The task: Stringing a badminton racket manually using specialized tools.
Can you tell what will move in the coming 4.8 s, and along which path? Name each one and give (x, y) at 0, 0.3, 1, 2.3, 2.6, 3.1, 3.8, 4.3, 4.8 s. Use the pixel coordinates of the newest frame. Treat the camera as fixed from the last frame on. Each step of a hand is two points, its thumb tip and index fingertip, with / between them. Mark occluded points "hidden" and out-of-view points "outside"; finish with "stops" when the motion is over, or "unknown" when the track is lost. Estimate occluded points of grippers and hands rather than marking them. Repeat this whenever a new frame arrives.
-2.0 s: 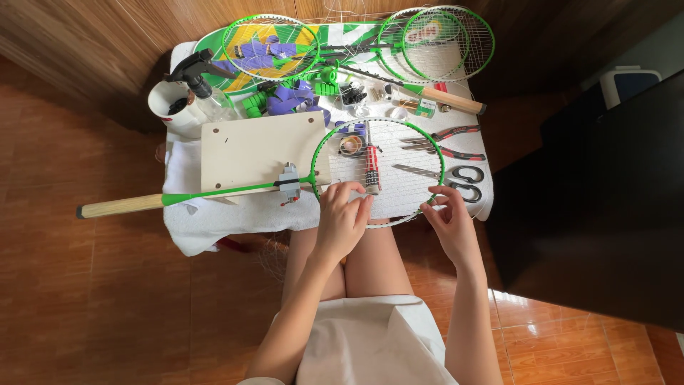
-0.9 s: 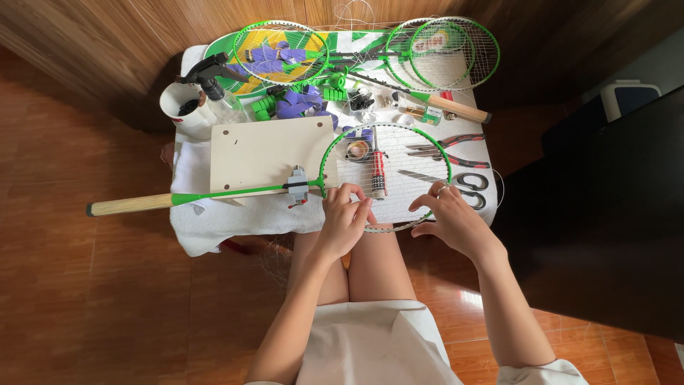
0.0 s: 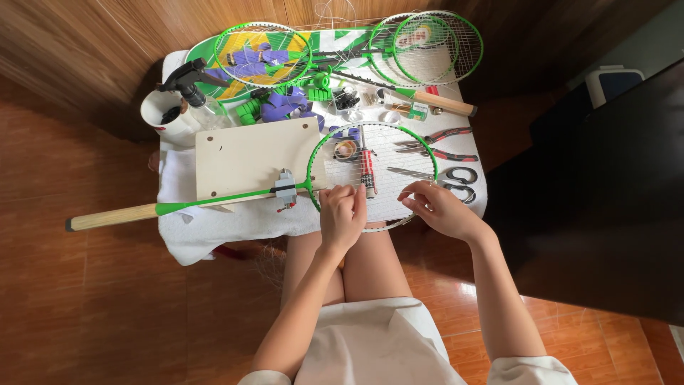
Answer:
white racket string: (383, 192) (384, 192) (374, 189) (384, 183) (380, 188) (377, 187) (389, 176) (378, 182) (372, 182)
left hand: (364, 188)/(359, 211) (363, 186)/(358, 210) (359, 189)/(359, 194) (360, 181)/(359, 214) (363, 184)/(358, 215) (369, 188)/(369, 203) (365, 181)/(362, 216) (368, 184)/(365, 210) (366, 184)/(365, 195)
right hand: (405, 204)/(404, 199) (409, 197)/(405, 197) (378, 198)/(386, 194) (413, 182)/(417, 168) (394, 196)/(390, 195) (395, 194)/(386, 197) (437, 156)/(444, 135) (385, 193)/(382, 192) (384, 189)/(381, 191)

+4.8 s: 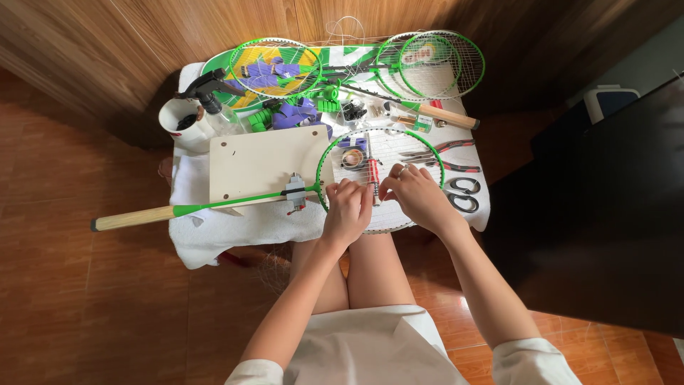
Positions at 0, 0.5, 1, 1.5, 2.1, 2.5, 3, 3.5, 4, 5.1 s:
white racket string: (378, 187) (394, 177) (395, 179) (380, 186) (380, 184) (391, 176) (392, 176) (380, 179) (380, 176) (383, 175)
left hand: (373, 189)/(371, 200) (373, 179)/(369, 210) (370, 182)/(371, 212) (372, 182)/(373, 208) (362, 180)/(360, 206) (357, 176)/(358, 208) (352, 175)/(359, 208) (361, 179)/(363, 201) (355, 172)/(358, 200) (345, 168)/(367, 200)
right hand: (390, 193)/(387, 196) (433, 168)/(442, 157) (437, 162)/(444, 157) (383, 199)/(381, 198) (383, 197)/(382, 195) (428, 156)/(440, 135) (430, 152)/(445, 133) (390, 190)/(388, 189) (392, 187)/(390, 182) (392, 178)/(389, 172)

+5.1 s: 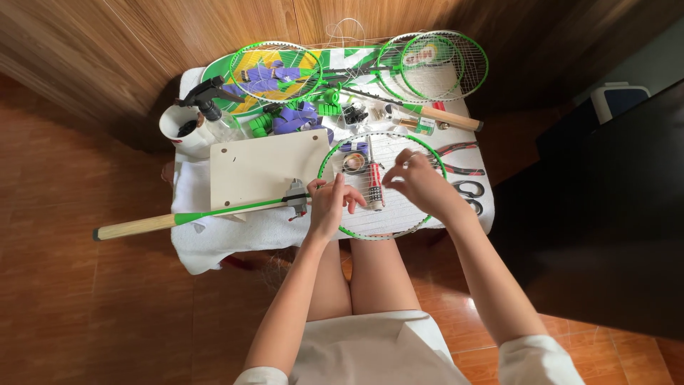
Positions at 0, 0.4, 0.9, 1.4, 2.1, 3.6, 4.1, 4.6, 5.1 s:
left hand: (340, 177)/(363, 207) (352, 182)/(362, 192) (356, 175)/(365, 207) (351, 173)/(358, 209) (346, 174)/(361, 206) (330, 170)/(351, 205) stops
right hand: (389, 185)/(385, 178) (385, 185)/(384, 185) (387, 197)/(384, 192) (438, 161)/(446, 143) (395, 180)/(391, 172) (428, 150)/(423, 153) (435, 150)/(420, 150) (433, 149)/(423, 168) (377, 183)/(375, 176)

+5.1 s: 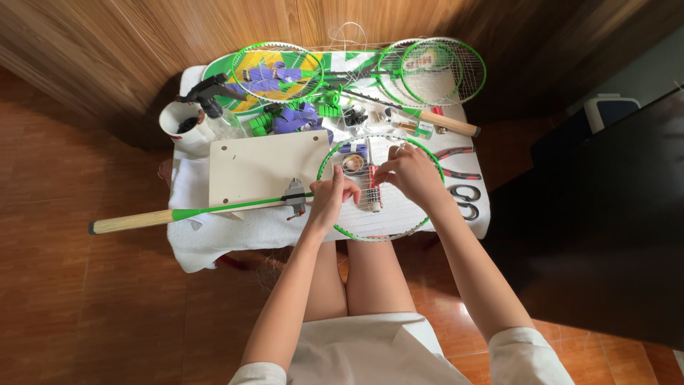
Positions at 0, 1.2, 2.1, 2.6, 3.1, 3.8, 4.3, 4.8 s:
left hand: (337, 169)/(356, 204) (336, 160)/(340, 193) (336, 159)/(341, 194) (340, 163)/(342, 194) (343, 165)/(350, 171) (328, 160)/(335, 185) (330, 158)/(336, 186) (334, 158)/(348, 164)
right hand: (379, 181)/(376, 175) (422, 141)/(426, 130) (389, 162)/(384, 159) (376, 171)/(377, 166) (384, 166)/(380, 164) (421, 146)/(412, 140) (385, 167)/(383, 158) (373, 170)/(369, 168)

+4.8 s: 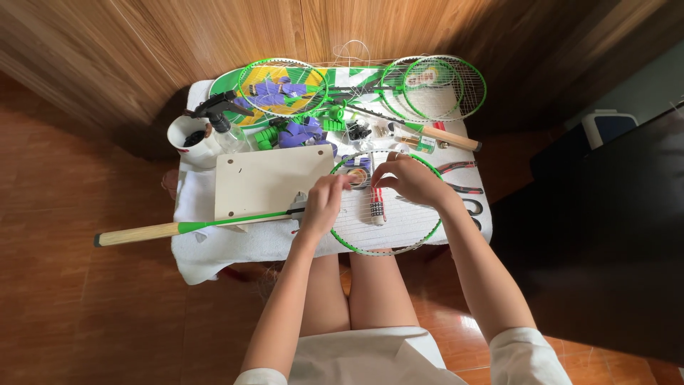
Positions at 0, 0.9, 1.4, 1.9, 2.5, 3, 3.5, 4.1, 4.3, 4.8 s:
left hand: (339, 176)/(352, 181) (337, 176)/(340, 201) (339, 178)/(346, 201) (353, 172)/(351, 193) (345, 165)/(340, 193) (341, 165)/(336, 194) (343, 166)/(342, 195) (349, 166)/(346, 190) (337, 162)/(339, 189) (334, 160)/(335, 189)
right hand: (377, 187)/(373, 185) (426, 169)/(434, 147) (385, 187)/(382, 183) (388, 181)/(384, 179) (421, 159)/(425, 157) (421, 158)/(425, 152) (382, 184)/(379, 177) (380, 176)/(377, 172) (392, 177)/(392, 173) (391, 179)/(390, 176)

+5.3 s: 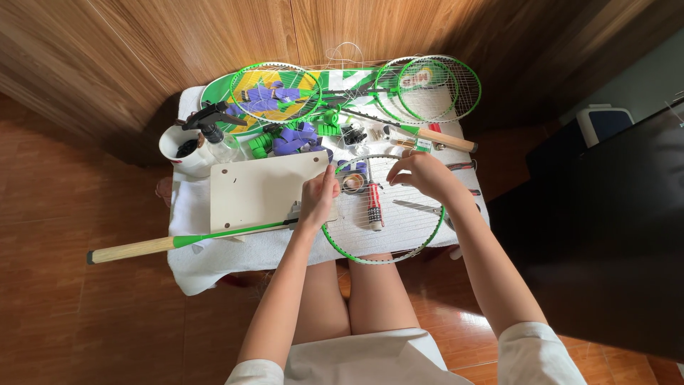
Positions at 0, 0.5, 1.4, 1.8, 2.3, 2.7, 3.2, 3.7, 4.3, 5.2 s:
left hand: (330, 167)/(329, 196) (346, 174)/(352, 183) (341, 178)/(343, 186) (343, 176)/(348, 186) (351, 178)/(347, 183) (345, 174)/(341, 187) (341, 173)/(338, 192) (333, 167)/(345, 175) (360, 165)/(350, 180) (341, 157)/(336, 182)
right hand: (392, 184)/(389, 178) (397, 170)/(396, 171) (396, 168)/(391, 167) (386, 174)/(383, 175) (391, 171)/(386, 169) (415, 167)/(413, 163) (415, 163)/(411, 156) (386, 173)/(383, 172) (392, 167)/(388, 171) (411, 157)/(405, 153)

